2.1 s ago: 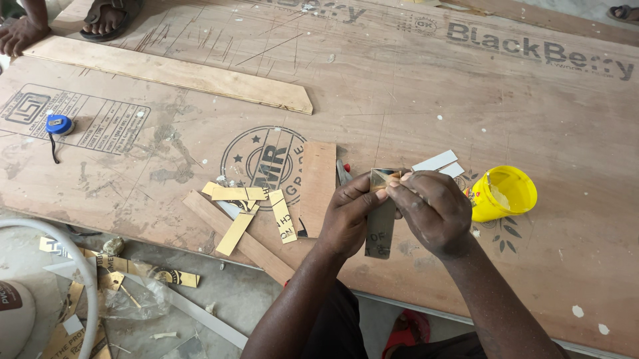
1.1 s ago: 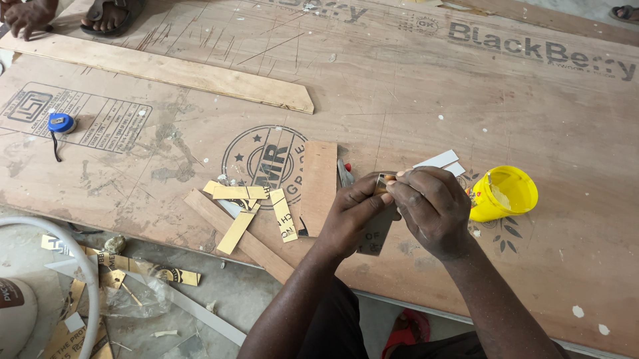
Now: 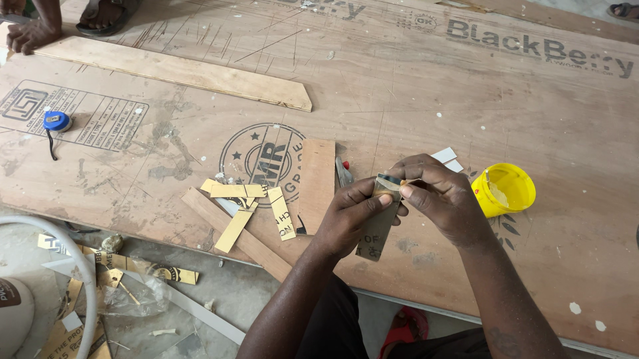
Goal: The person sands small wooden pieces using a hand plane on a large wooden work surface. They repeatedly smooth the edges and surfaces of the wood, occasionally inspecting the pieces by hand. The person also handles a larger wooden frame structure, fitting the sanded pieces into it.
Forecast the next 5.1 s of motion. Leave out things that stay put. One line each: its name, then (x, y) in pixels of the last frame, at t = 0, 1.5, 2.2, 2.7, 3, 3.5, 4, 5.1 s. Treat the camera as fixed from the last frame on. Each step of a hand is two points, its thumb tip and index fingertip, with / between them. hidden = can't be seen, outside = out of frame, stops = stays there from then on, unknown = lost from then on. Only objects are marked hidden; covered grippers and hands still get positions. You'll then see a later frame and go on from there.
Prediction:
yellow-backed laminate strip with glossy face: (379, 218) (379, 219) (374, 215) (381, 192) (383, 188) (369, 222) (370, 207) (370, 203)
left hand: (387, 196)/(401, 189) (389, 198)/(399, 198) (387, 191)/(394, 191) (383, 196)/(387, 190) (386, 193)/(387, 181) (372, 199)/(383, 190) (376, 195)/(383, 186) (374, 202)/(378, 193)
right hand: (405, 189)/(396, 180) (422, 166)/(394, 173) (408, 184)/(399, 168) (382, 184)/(393, 181) (388, 181)/(399, 180) (446, 154)/(451, 151) (380, 185)/(389, 181) (388, 199)/(394, 189)

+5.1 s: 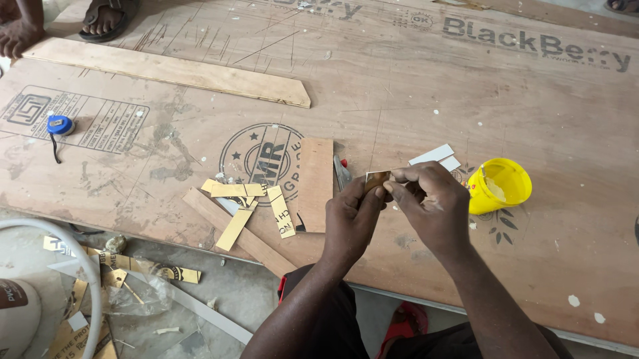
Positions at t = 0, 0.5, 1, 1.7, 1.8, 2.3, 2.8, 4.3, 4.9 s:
yellow-backed laminate strip with glossy face: (375, 189) (387, 191) (374, 202) (377, 215) (378, 216) (352, 184) (309, 197) (324, 181) (323, 187)
grey hand plane with red knob: (341, 174) (341, 174) (341, 174) (341, 174) (341, 174) (341, 174) (363, 182) (361, 157) (357, 155)
left hand: (379, 189)/(384, 180) (391, 194)/(396, 180) (381, 187)/(388, 183) (387, 192)/(396, 190) (389, 193)/(398, 190) (354, 186)/(349, 172) (335, 199)/(339, 197) (343, 188)/(344, 177) (345, 188)/(346, 178)
right hand: (392, 185)/(399, 175) (414, 178)/(420, 179) (430, 158)/(426, 153) (428, 158)/(392, 171) (429, 159)/(393, 173) (380, 180)/(360, 183) (357, 220)/(366, 196) (354, 195)/(359, 168) (353, 197)/(359, 170)

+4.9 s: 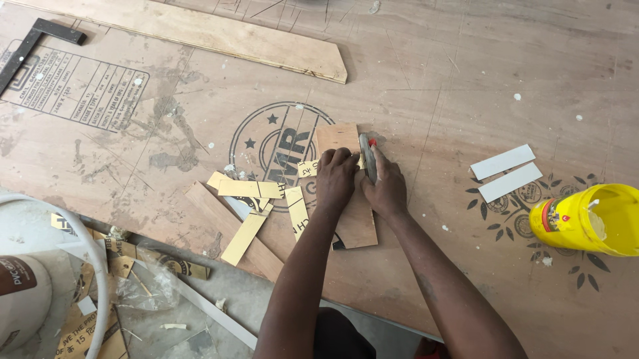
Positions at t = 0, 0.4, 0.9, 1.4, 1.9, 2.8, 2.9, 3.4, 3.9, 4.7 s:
grey hand plane with red knob: (369, 164) (370, 170) (368, 167) (367, 172) (370, 177) (368, 158) (370, 178) (368, 180) (373, 180) (372, 187)
right hand: (365, 179)/(376, 145) (365, 187)/(376, 154) (363, 184)/(374, 150) (363, 193)/(373, 157) (364, 195)/(374, 158) (360, 182)/(373, 147) (364, 193)/(375, 160) (367, 184)/(375, 158) (369, 185)/(378, 162) (369, 186)/(376, 165)

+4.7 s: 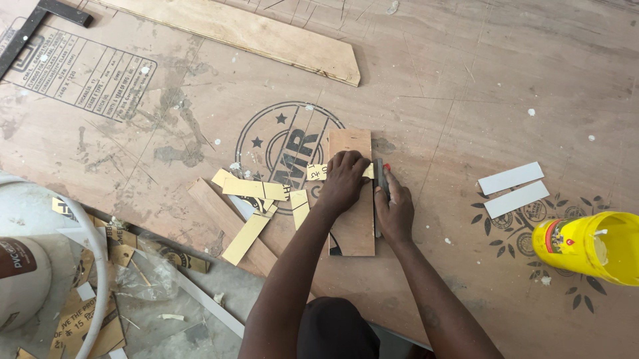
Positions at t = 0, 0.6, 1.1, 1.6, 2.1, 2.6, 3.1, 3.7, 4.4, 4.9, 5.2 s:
yellow-backed laminate strip with glossy face: (340, 172) (340, 170) (342, 168) (345, 173) (335, 182) (326, 167) (326, 167) (326, 167) (326, 167) (304, 170) (292, 166)
grey hand plane with red knob: (382, 191) (381, 180) (382, 175) (384, 174) (387, 174) (377, 196) (384, 192) (388, 206) stops
long narrow wooden slat: (244, 235) (244, 235) (244, 235) (244, 235) (244, 235) (235, 257) (200, 234) (233, 154) (317, 174) (347, 193) (344, 189)
plain yellow laminate strip: (247, 237) (247, 237) (247, 237) (247, 237) (247, 237) (247, 237) (234, 231) (286, 219) (288, 213) stops
yellow laminate strip with black lines: (256, 188) (256, 188) (256, 188) (256, 188) (256, 188) (256, 188) (247, 191) (205, 192) (252, 186) stops
left hand: (367, 181)/(369, 161) (371, 181)/(371, 160) (373, 179)/(373, 158) (374, 183)/(375, 164) (368, 183)/(365, 162) (246, 209)/(208, 201) (187, 185)/(140, 169) (231, 97)/(219, 56) (329, 143)/(307, 119) (300, 168)/(299, 154) (277, 164)/(283, 156)
right hand: (379, 189)/(387, 168) (381, 184)/(390, 161) (383, 176)/(391, 155) (385, 175)/(391, 155) (387, 164)/(392, 143) (377, 184)/(381, 160) (376, 180)/(378, 158) (304, 219)/(325, 181) (306, 234)/(328, 195) (338, 230)/(337, 207) (343, 221)/(345, 200)

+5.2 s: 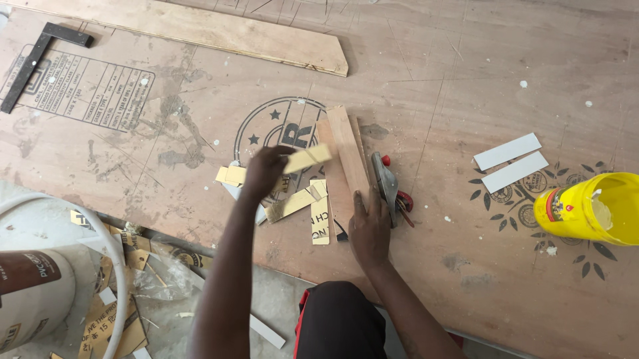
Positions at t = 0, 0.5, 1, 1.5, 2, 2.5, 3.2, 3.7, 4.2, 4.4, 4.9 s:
yellow-backed laminate strip with glossy face: (302, 160) (348, 160) (355, 162) (353, 167) (355, 165) (360, 168) (357, 157) (345, 147) (350, 152) stops
long narrow wooden slat: (354, 177) (363, 179) (371, 178) (372, 176) (373, 176) (374, 176) (370, 163) (369, 159) stops
rectangular plywood block: (343, 178) (343, 178) (343, 178) (343, 178) (343, 178) (343, 178) (343, 178) (364, 175) (360, 168) stops
left hand: (287, 159)/(293, 151) (354, 181)/(354, 155) (362, 175)/(361, 143) (366, 180)/(374, 158) (366, 172)/(368, 146) (366, 173)/(374, 152) (367, 165)/(371, 139) (361, 156)/(347, 131) (362, 158)/(366, 141) (365, 159)/(370, 143) (363, 160)/(372, 143)
right hand: (357, 214)/(358, 192) (354, 213)/(366, 191) (361, 213)/(375, 191) (363, 211)/(378, 189) (362, 210)/(381, 191) (362, 209)/(385, 191) (353, 206)/(381, 189) (366, 197)/(389, 177) (358, 205)/(384, 192) (355, 204)/(384, 193) (358, 204)/(385, 200)

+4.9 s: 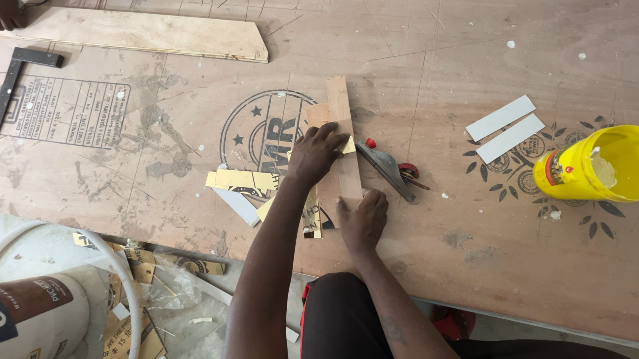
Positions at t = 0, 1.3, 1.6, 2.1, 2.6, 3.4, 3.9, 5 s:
grey hand plane with red knob: (387, 169) (363, 155) (358, 162) (355, 159) (354, 159) (359, 165) (360, 162) (355, 154)
left hand: (340, 156)/(346, 138) (345, 154)/(347, 138) (347, 155)/(349, 139) (351, 159)/(353, 144) stops
right hand: (339, 201)/(366, 194) (363, 162)/(375, 129) (367, 163)/(372, 140) (363, 165)/(370, 136) (361, 174)/(370, 142) (366, 177)/(374, 146) (369, 176)/(377, 148) (368, 166)/(370, 140)

